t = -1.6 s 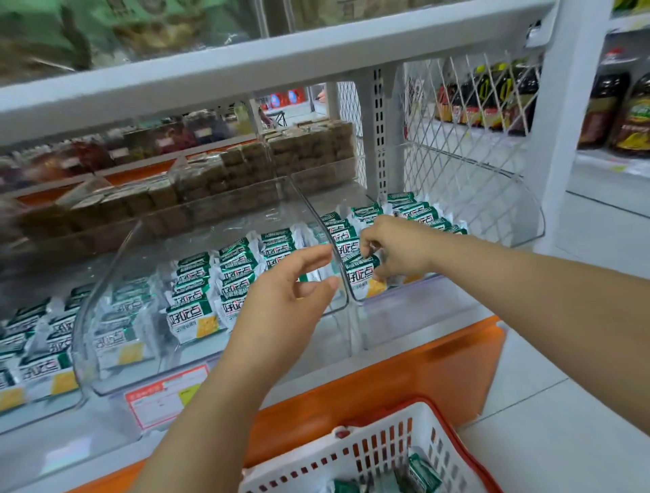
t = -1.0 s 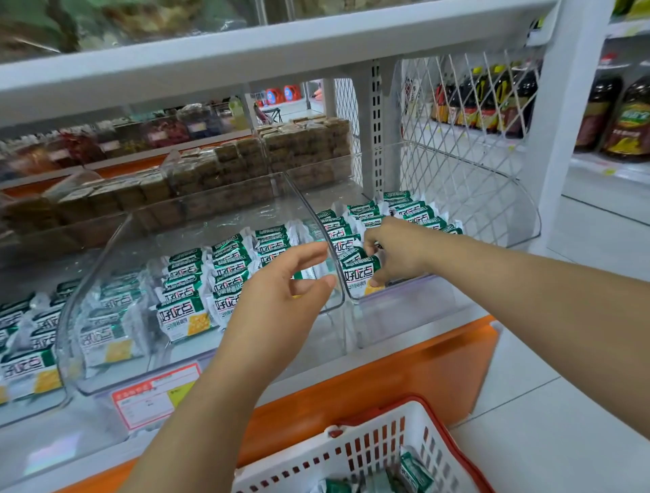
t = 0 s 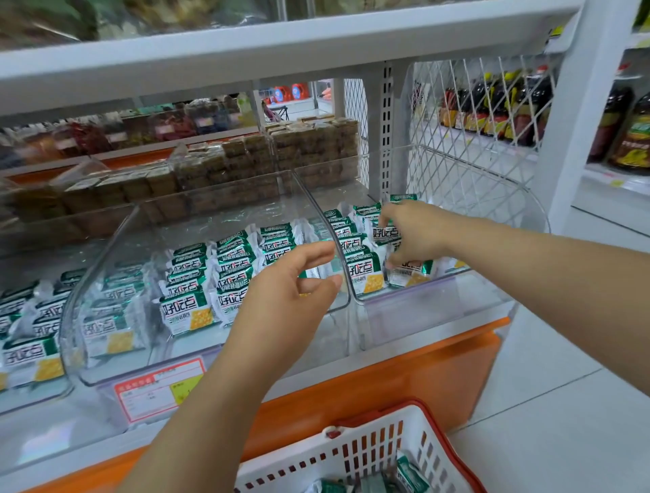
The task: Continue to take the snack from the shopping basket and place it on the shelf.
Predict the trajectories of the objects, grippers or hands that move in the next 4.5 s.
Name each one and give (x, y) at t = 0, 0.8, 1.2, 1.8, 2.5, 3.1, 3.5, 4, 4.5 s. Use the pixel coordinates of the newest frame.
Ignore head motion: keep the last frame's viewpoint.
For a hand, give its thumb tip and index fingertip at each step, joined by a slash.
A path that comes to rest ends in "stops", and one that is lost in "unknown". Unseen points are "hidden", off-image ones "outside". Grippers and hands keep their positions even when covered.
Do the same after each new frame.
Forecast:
green and white biscuit packet: hidden hidden hidden hidden outside outside (197, 316) (295, 297) (292, 301)
left hand: (339, 270)/(341, 233) (340, 270)/(340, 234) (339, 271)/(339, 233) (283, 374)/(308, 357) outside outside/(247, 473) (181, 312)/(177, 284) (285, 297)/(280, 282) (280, 279)/(278, 256)
right hand: (385, 267)/(380, 227) (384, 286)/(374, 252) (375, 280)/(381, 248) (378, 358)/(382, 354) outside outside/(280, 432) (339, 343)/(355, 275) (338, 333)/(351, 271) (361, 343)/(355, 302)

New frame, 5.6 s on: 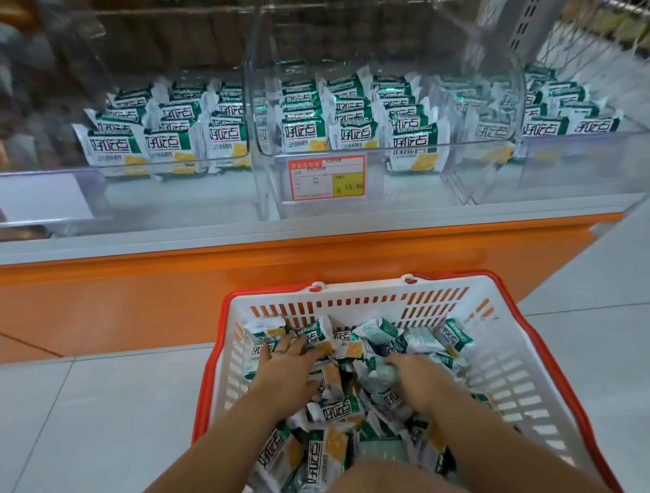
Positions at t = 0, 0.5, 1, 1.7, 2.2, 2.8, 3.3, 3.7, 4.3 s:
green and white biscuit packet: (379, 374) (377, 289) (430, 203) (368, 116) (361, 146) (360, 139) stops
green and white biscuit packet: hidden hidden hidden hidden hidden hidden (367, 370) (368, 361) (319, 296)
left hand: (319, 375)/(327, 338) (358, 307)/(361, 279) (413, 225)/(373, 159) (365, 107)/(356, 81) (355, 143)/(350, 119) (344, 231)/(357, 222) (299, 377)/(305, 350) (304, 376)/(305, 346) (324, 294)/(318, 245)
right hand: (402, 383)/(383, 359) (380, 285)/(382, 289) (443, 215)/(447, 157) (470, 163)/(494, 99) (472, 162)/(484, 109) (395, 298)/(389, 288) (371, 389)/(355, 374) (368, 352)/(354, 344) (315, 241)/(340, 286)

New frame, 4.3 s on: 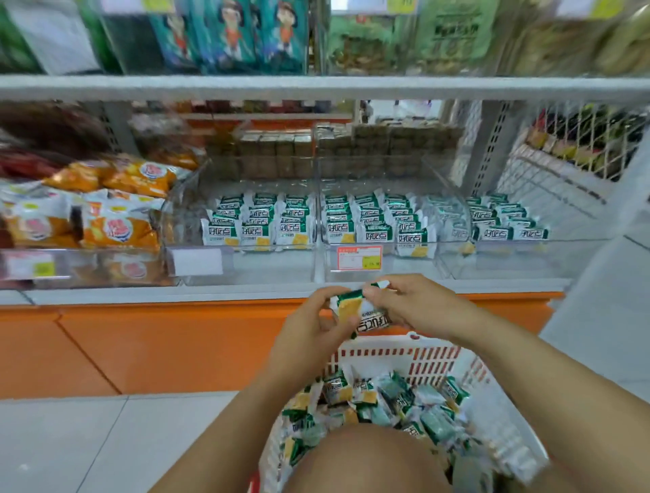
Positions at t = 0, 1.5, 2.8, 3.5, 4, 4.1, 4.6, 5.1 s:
green and white biscuit packet: (362, 309) (340, 235) stops
green and white biscuit packet: hidden hidden (298, 384) (276, 213) (291, 239) stops
left hand: (362, 312)/(358, 289) (321, 232)/(312, 214) (275, 382)/(285, 368) (264, 221)/(264, 199) (284, 240)/(284, 229) (283, 241)/(284, 229) (259, 244)/(266, 233) (269, 400)/(280, 386)
right hand: (360, 284)/(369, 309) (341, 234)/(335, 213) (304, 388)/(298, 391) (344, 254)/(342, 227) (353, 253)/(346, 228) (353, 255)/(347, 228) (337, 303)/(333, 301) (319, 429)/(325, 403)

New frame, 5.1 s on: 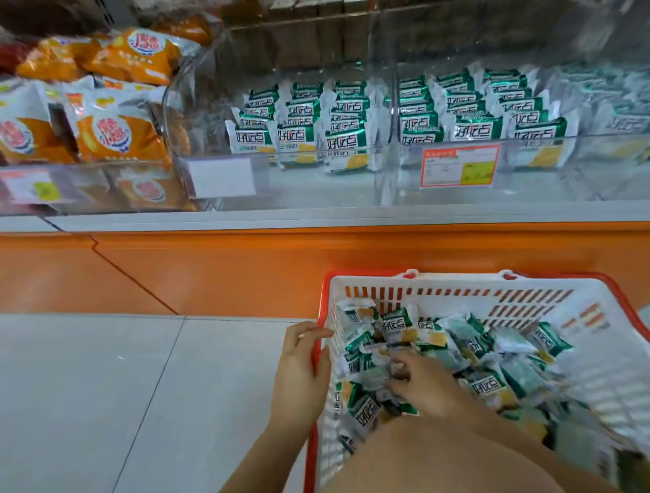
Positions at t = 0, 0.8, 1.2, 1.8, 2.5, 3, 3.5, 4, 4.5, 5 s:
green and white biscuit packet: (384, 374) (370, 304) (348, 306) (315, 182) (297, 148) (295, 152) stops
green and white biscuit packet: hidden hidden hidden hidden hidden (359, 308) (359, 308) (356, 310) (354, 312) (301, 199)
left hand: (324, 347)/(336, 331) (310, 302)/(323, 302) (323, 300)/(323, 270) (297, 183)/(284, 163) (280, 144)/(278, 135) (262, 102)/(267, 76) (320, 328)/(327, 310) (327, 338)/(336, 313) (331, 339)/(331, 309) (279, 201)/(269, 175)
right hand: (381, 378)/(386, 347) (390, 288)/(375, 281) (396, 301)/(361, 310) (401, 186)/(408, 122) (434, 185)/(430, 130) (429, 212)/(414, 189) (412, 352)/(404, 340) (372, 323)/(363, 303) (365, 306)/(359, 304) (324, 187)/(333, 180)

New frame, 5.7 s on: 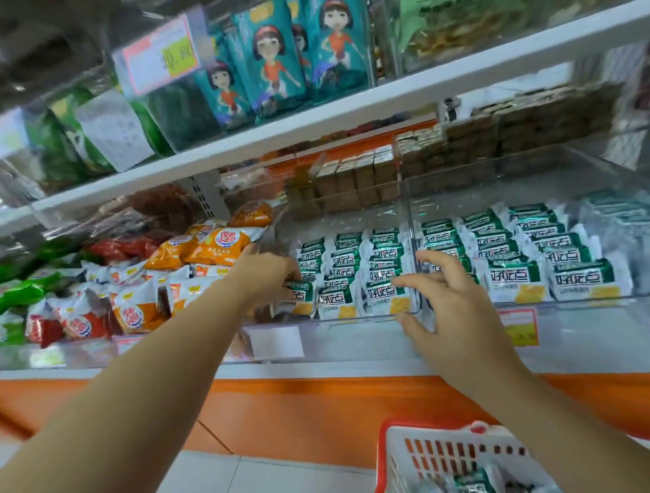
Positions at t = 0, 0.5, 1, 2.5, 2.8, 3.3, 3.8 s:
green and white biscuit packet: hidden hidden hidden outside outside (290, 291) (292, 304)
left hand: (294, 286)/(299, 273) (299, 288)/(306, 267) (336, 314)/(344, 309) outside (362, 475)/(376, 459) (261, 351)/(254, 319) (268, 342)/(264, 317)
right hand: (394, 314)/(387, 281) (393, 324)/(388, 294) (394, 324)/(390, 298) outside outside/(433, 474) (304, 284)/(297, 273) (301, 306)/(298, 293)

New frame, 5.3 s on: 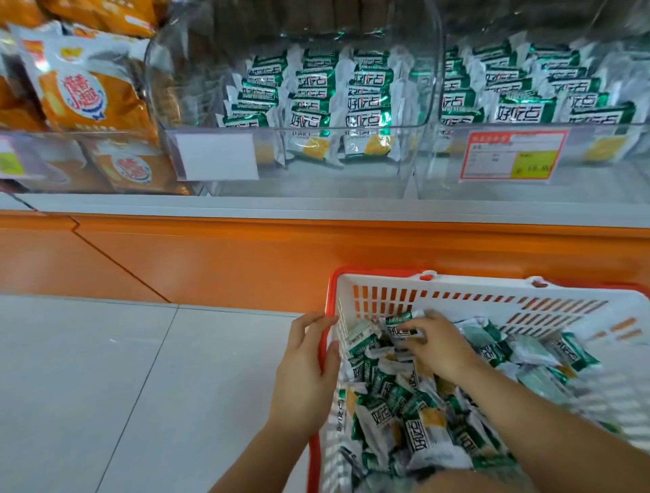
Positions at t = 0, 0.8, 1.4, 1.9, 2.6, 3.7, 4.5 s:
green and white biscuit packet: (403, 328) (312, 207) (312, 127) (315, 139) (315, 148) stops
green and white biscuit packet: hidden (435, 339) (435, 339) (435, 339) (435, 339) (423, 320) (351, 15)
left hand: (336, 339)/(341, 315) (308, 238)/(263, 147) (208, 155)/(202, 122) (214, 156)/(203, 122) (317, 314)/(318, 288) (335, 349)/(342, 318) (345, 15)/outside
right hand: (400, 339)/(393, 324) (299, 241)/(304, 183) (315, 126)/(315, 98) (330, 136)/(325, 121) (390, 285)/(384, 287) (433, 319)/(433, 316) (490, 125)/(480, 85)

